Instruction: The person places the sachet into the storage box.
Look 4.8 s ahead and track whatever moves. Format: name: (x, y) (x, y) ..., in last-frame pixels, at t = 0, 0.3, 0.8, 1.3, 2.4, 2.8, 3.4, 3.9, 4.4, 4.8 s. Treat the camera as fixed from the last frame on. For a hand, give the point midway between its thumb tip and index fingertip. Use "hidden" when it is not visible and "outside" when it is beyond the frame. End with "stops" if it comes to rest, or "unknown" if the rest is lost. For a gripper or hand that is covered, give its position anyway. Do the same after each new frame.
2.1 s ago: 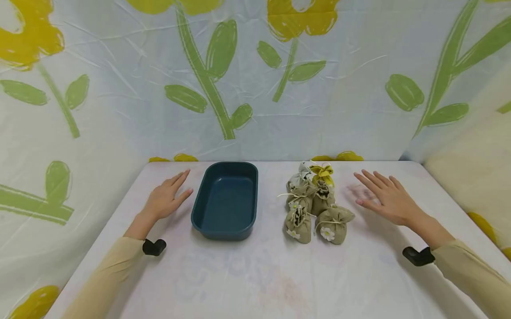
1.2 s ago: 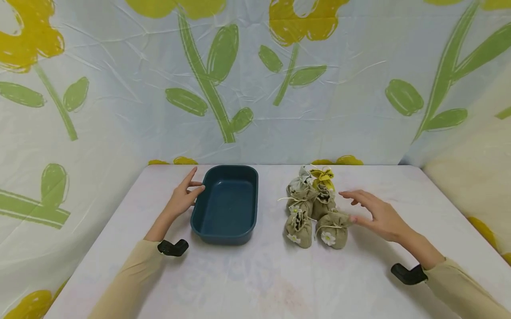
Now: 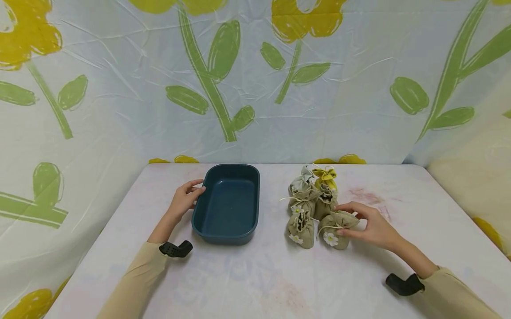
beige drawstring sachet with daisy: (336, 230) (336, 230) (336, 230) (336, 229) (336, 216) (330, 206) (305, 197) (282, 182) (260, 172) (247, 169)
right hand: (345, 221) (345, 223) (345, 226) (347, 227) (349, 213) (345, 203) (317, 192) (291, 177) (266, 167) (253, 163)

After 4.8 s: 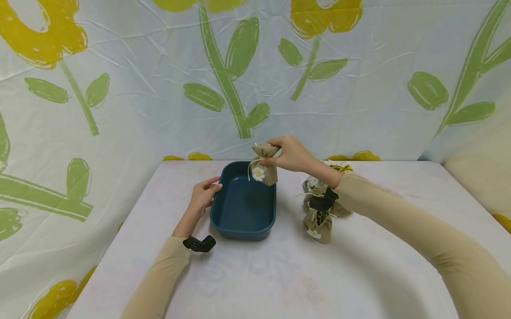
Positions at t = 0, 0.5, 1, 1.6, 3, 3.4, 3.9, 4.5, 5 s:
beige drawstring sachet with daisy: (265, 166) (253, 165) (245, 167) (240, 173) stops
right hand: (271, 160) (258, 159) (249, 160) (245, 168) (246, 169) (246, 166) (249, 155) (265, 166) (282, 170)

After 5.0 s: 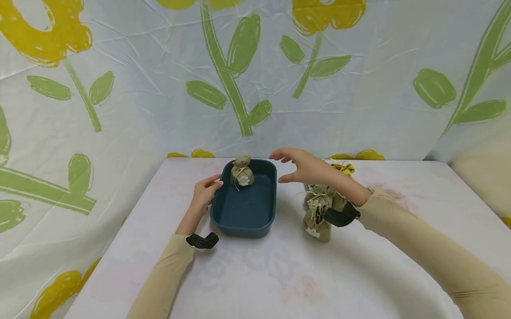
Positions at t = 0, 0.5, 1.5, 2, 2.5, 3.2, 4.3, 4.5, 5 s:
beige drawstring sachet with daisy: (318, 222) (318, 222) (318, 222) (318, 221) (318, 222) (318, 221) (316, 219) (313, 216) (302, 205)
right hand: (283, 169) (304, 177) (326, 203) (327, 212) (323, 216) (325, 215) (326, 213) (323, 210) (314, 201)

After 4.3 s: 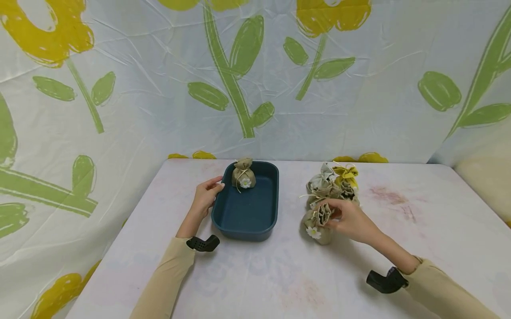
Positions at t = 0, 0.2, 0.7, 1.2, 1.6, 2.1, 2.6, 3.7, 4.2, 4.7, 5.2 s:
beige drawstring sachet with daisy: (319, 222) (315, 219) (304, 208) (287, 194) (274, 178) (267, 173) (264, 167) (265, 171) (264, 174) stops
right hand: (329, 217) (326, 213) (317, 204) (297, 187) (282, 170) (274, 165) (269, 161) stops

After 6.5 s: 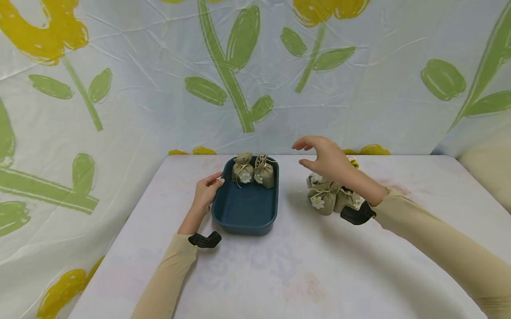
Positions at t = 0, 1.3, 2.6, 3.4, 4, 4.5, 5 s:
beige drawstring sachet with daisy: (346, 198) (346, 198) (347, 196) (347, 197) (349, 199) (351, 197) (357, 185)
right hand: (305, 155) (355, 168) (352, 187) (357, 192) (362, 195) (366, 191) (372, 178)

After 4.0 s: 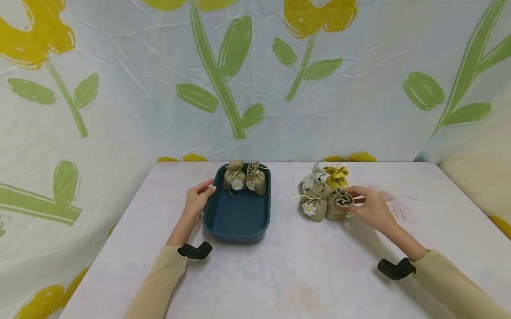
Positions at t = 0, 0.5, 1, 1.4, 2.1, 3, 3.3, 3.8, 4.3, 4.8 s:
beige drawstring sachet with daisy: (339, 205) (341, 203) (346, 190) (344, 186) (337, 179) (296, 176) (281, 177) (262, 178) (244, 181) (237, 182)
right hand: (351, 200) (355, 196) (361, 184) (365, 179) (354, 171) (307, 167) (291, 167) (270, 169) (253, 171) (244, 171)

